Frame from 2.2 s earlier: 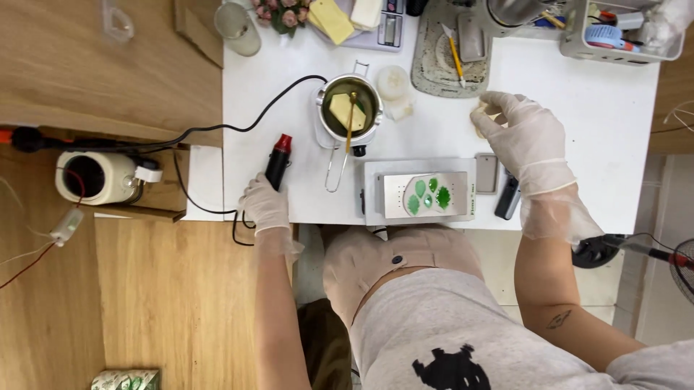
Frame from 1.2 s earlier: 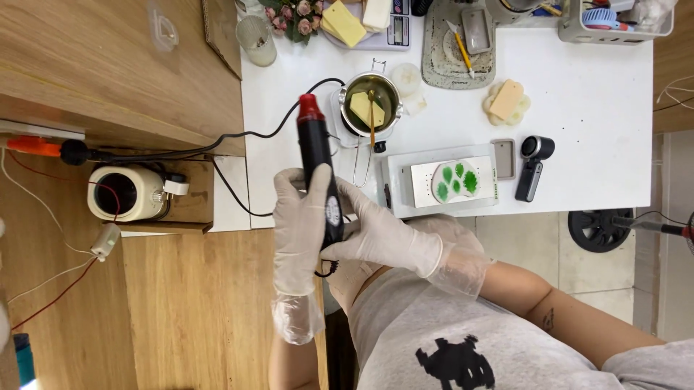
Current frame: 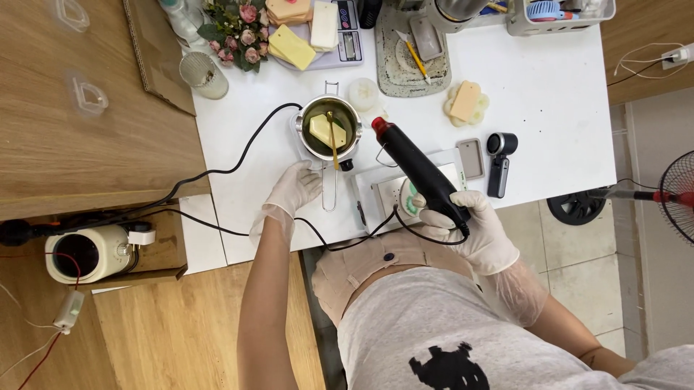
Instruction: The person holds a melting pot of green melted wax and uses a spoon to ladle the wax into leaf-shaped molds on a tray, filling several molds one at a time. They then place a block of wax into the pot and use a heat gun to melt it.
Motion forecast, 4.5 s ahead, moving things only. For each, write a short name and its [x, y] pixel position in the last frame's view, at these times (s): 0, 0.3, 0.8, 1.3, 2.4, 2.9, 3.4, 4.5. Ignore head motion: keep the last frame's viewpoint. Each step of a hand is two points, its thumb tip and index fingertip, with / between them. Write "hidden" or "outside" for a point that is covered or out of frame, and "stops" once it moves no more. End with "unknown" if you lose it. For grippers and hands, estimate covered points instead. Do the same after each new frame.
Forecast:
black heat gun with red nozzle: [420, 173] [429, 160] [440, 152] [366, 204] [254, 208] [258, 201] [248, 203] [248, 203]
black handheld mini fan: [500, 163] [500, 163] [500, 163] [500, 163] [500, 163] [501, 162] [504, 91] [524, 94]
left hand: [307, 161]/[313, 170] [310, 162]/[313, 162] [303, 158]/[301, 158] [282, 215]/[286, 218] [268, 214]/[253, 206] [273, 215]/[236, 219] [312, 282]/[294, 286] [317, 249]/[309, 247]
right hand: [454, 196]/[423, 194] [461, 190]/[430, 191] [470, 184]/[439, 183] [404, 265]/[370, 208] [405, 257]/[385, 230] [498, 167]/[518, 162] [499, 96]/[506, 98] [442, 126]/[453, 76]

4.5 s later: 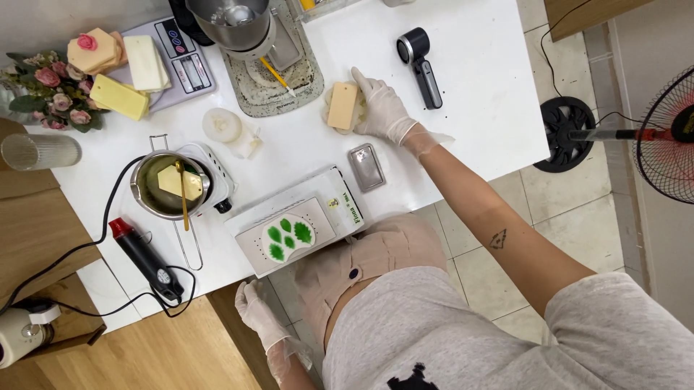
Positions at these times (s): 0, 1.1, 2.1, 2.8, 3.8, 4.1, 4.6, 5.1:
box tray with green leaf mold: [294, 223] [294, 223] [317, 236] [321, 238] [346, 222] [354, 218] [347, 225] [407, 202]
left hand: [248, 285]/[244, 282] [245, 274]/[241, 270] [251, 246]/[264, 238] [258, 235]/[266, 235] [282, 218]/[286, 219] [286, 216]/[294, 215] [285, 232]/[291, 229] [236, 282]/[244, 282]
right hand: [356, 131]/[356, 67] [353, 187]/[377, 137] [368, 177]/[373, 181] [369, 175]/[376, 185] [399, 160]/[407, 178] [407, 159]/[416, 177] [418, 152]/[419, 171] [460, 134]/[454, 134]

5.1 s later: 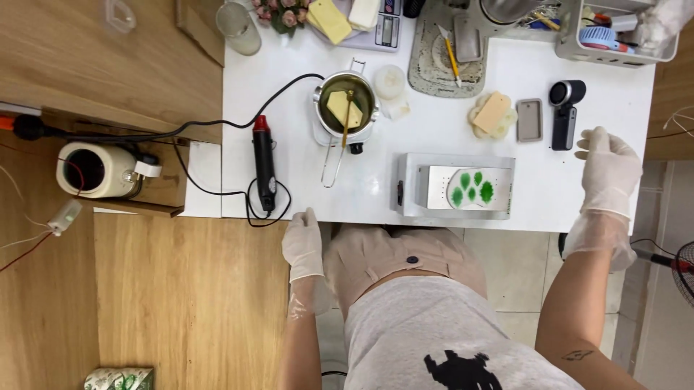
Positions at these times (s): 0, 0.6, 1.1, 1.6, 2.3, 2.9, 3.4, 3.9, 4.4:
black heat gun with red nozzle: [265, 163] [290, 168] [294, 173] [371, 209] [443, 200] [430, 187] [426, 179] stops
steel melting pot with wire handle: [347, 104] [347, 104] [347, 104] [347, 104] [347, 104] [368, 121] [367, 112] stops
left hand: [316, 211]/[312, 220] [301, 174]/[287, 176] [314, 182]/[291, 186] [364, 254]/[333, 248] [350, 133]/[322, 117] [363, 179]/[367, 183] [330, 143]/[340, 155] [330, 134]/[339, 144] [329, 136]/[338, 146]
right hand: [598, 132]/[585, 136] [325, 220]/[322, 201] [304, 240]/[309, 199] [383, 271]/[379, 226] [449, 239]/[431, 241] [439, 211]/[428, 212] [435, 201]/[428, 203] [437, 198]/[429, 202] [442, 194]/[429, 202]

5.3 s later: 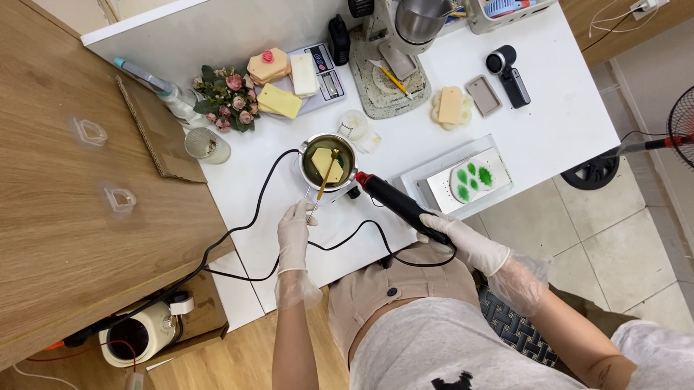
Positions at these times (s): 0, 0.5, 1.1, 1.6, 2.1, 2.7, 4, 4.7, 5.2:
black heat gun with red nozzle: [401, 205] [399, 207] [401, 203] [399, 203] [402, 201] [401, 204] [403, 207] [398, 198] [397, 190]
left hand: [302, 203]/[315, 206] [302, 202]/[314, 206] [301, 201]/[314, 206] [301, 200]/[314, 205] [303, 201]/[314, 207] [305, 201]/[316, 206] [312, 203]/[324, 210] [311, 201]/[329, 217] [311, 202]/[330, 217]
right hand: [422, 216]/[415, 226] [421, 219]/[415, 227] [421, 214]/[411, 220] [420, 216]/[410, 222] [420, 213]/[410, 221] [421, 214]/[412, 220] [425, 218]/[415, 234] [419, 204]/[421, 223] [417, 197]/[419, 215]

